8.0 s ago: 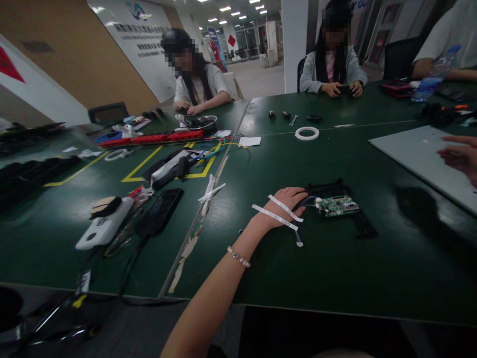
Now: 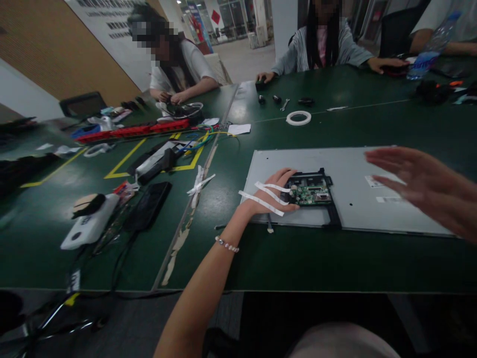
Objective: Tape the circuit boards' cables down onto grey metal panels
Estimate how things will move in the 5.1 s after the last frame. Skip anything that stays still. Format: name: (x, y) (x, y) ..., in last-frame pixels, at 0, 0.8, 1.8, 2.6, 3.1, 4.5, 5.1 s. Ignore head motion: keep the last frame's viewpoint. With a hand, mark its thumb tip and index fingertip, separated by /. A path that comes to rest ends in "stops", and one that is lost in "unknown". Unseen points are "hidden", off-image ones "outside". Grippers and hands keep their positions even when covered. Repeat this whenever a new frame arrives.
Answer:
grey metal panel: (347, 189) hidden (316, 185) (309, 187) stops
circuit board in black bracket with cables: (310, 191) (308, 191) (306, 182) stops
white tape strip: (262, 203) (259, 201) (263, 200) (262, 200) (264, 201) (282, 219) (283, 221)
white tape strip: (271, 194) (269, 193) (270, 190) (269, 189) (271, 191) (290, 208) (296, 213)
white tape strip: (276, 187) (274, 186) (275, 183) (274, 184) (276, 184) (324, 197) (326, 198)
left hand: (295, 210)/(299, 171) (295, 212)/(297, 170) (295, 198)/(293, 166) (294, 198)/(293, 164) (295, 197)/(294, 166) (312, 196)/(325, 188) (311, 205)/(325, 199)

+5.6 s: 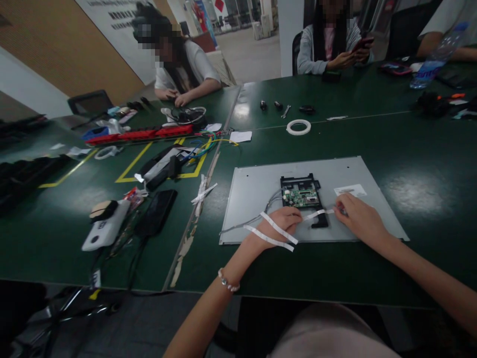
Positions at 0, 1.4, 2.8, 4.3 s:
white tape strip: (269, 240) (294, 242) (287, 202) (287, 204)
white tape strip: (279, 229) (302, 229) (313, 184) (310, 184)
left hand: (296, 222)/(305, 223) (315, 227)/(315, 228) (304, 184)/(307, 178) (306, 181)/(307, 168)
right hand: (337, 210)/(340, 209) (324, 246)/(322, 232) (323, 190)/(320, 191) (312, 203)/(309, 196)

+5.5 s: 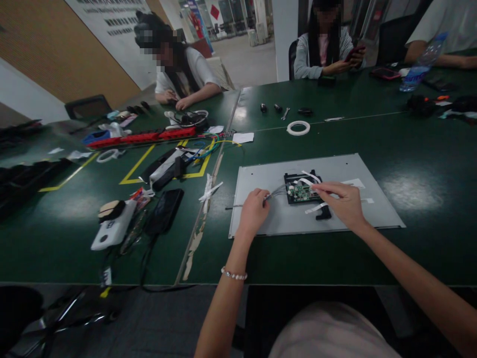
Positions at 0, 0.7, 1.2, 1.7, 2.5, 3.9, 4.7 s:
white tape strip: (311, 184) (276, 192) (277, 195) (276, 193) (278, 196) (290, 196) (277, 208)
left hand: (264, 203)/(271, 197) (265, 202)/(273, 194) (267, 205)/(278, 190) (266, 204)/(273, 187) (269, 204)/(273, 185) (263, 200)/(265, 198) (272, 204)/(271, 203)
right hand: (319, 192)/(312, 189) (287, 204)/(281, 202) (286, 210)/(280, 210) (288, 205)/(282, 203) (287, 206)/(281, 205) (308, 188)/(310, 197) (285, 211)/(282, 212)

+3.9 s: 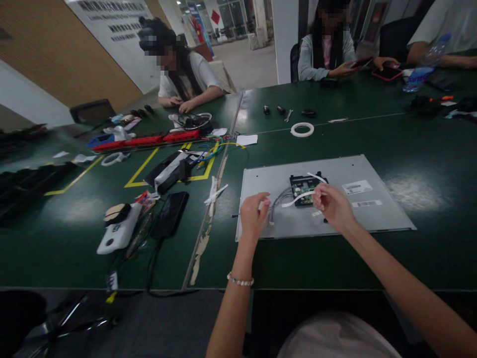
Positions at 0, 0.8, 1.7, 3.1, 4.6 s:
white tape strip: (298, 198) (284, 209) (291, 187) (281, 195) (284, 197)
left hand: (271, 201)/(272, 199) (279, 206)/(278, 205) (279, 206)/(279, 194) (273, 205)/(284, 197) (291, 210)/(283, 184)
right hand: (317, 189)/(318, 199) (293, 213)/(289, 214) (299, 199)/(296, 194) (286, 209)/(281, 202) (289, 239)/(281, 244)

